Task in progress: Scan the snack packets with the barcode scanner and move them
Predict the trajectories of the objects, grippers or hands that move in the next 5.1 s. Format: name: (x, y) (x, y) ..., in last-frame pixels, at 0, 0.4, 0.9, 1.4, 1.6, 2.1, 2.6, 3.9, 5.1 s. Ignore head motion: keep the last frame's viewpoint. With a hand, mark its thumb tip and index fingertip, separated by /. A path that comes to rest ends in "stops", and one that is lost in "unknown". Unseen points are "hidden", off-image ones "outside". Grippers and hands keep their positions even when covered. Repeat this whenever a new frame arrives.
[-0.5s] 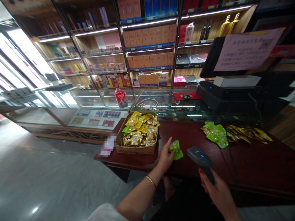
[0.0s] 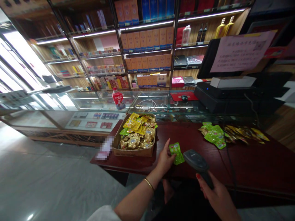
black barcode scanner: (198, 164) (208, 168) (209, 171) (194, 171) (197, 174) (193, 171) (188, 171) (195, 175) (195, 173)
green snack packet: (177, 153) (197, 140) (202, 133) stops
gold snack packet: hidden hidden hidden hidden (148, 131) hidden hidden (169, 152) (173, 154)
left hand: (175, 155)/(170, 140) (195, 143)/(192, 135) (192, 135)/(190, 128) (151, 137)/(146, 129) (150, 135)/(148, 129) unknown
right hand: (198, 176)/(198, 177) (207, 180)/(206, 181) (208, 181)/(207, 181) (194, 185)/(193, 182) (196, 187)/(194, 185) (192, 185)/(191, 181) (189, 184)/(187, 185) (194, 189)/(191, 190) (194, 185)/(194, 180)

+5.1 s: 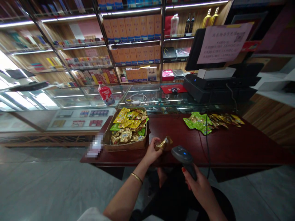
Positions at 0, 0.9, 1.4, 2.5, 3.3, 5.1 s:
black barcode scanner: (184, 158) (179, 165) (188, 144) (191, 144) (179, 137) (181, 139)
gold snack packet: (164, 144) (163, 147) (166, 146) (194, 121) hidden hidden
left hand: (164, 149)/(160, 142) (164, 148)/(164, 145) (162, 147)/(164, 141) (194, 126)/(195, 118) (133, 116)/(130, 114) (159, 135)/(159, 132)
right hand: (183, 169)/(183, 165) (180, 177)/(180, 168) (189, 155)/(188, 153) (193, 152)/(190, 154) (179, 145)/(177, 143) (180, 147)/(178, 147)

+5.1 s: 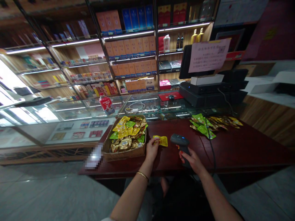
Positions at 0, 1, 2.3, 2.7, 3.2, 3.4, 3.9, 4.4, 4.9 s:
black barcode scanner: (181, 143) (179, 145) (192, 142) (190, 141) (191, 142) (192, 141) (192, 143) (191, 141) (190, 141)
yellow snack packet: (161, 141) (158, 142) (192, 129) (177, 131) (177, 131) (191, 130) (193, 129) stops
left hand: (159, 141)/(159, 138) (157, 140)/(158, 135) (187, 130)/(187, 122) (137, 127)/(140, 123) (179, 140)/(182, 135) (186, 139)/(189, 133) (158, 123)/(163, 120) (132, 126)/(137, 123) (147, 120)/(147, 119)
right hand: (181, 151)/(179, 152) (179, 154)/(176, 153) (191, 150)/(189, 153) (190, 150)/(188, 153) (190, 149)/(187, 148) (191, 148)/(188, 147) (190, 150)/(188, 149) (190, 150)/(188, 146) (189, 149)/(187, 147)

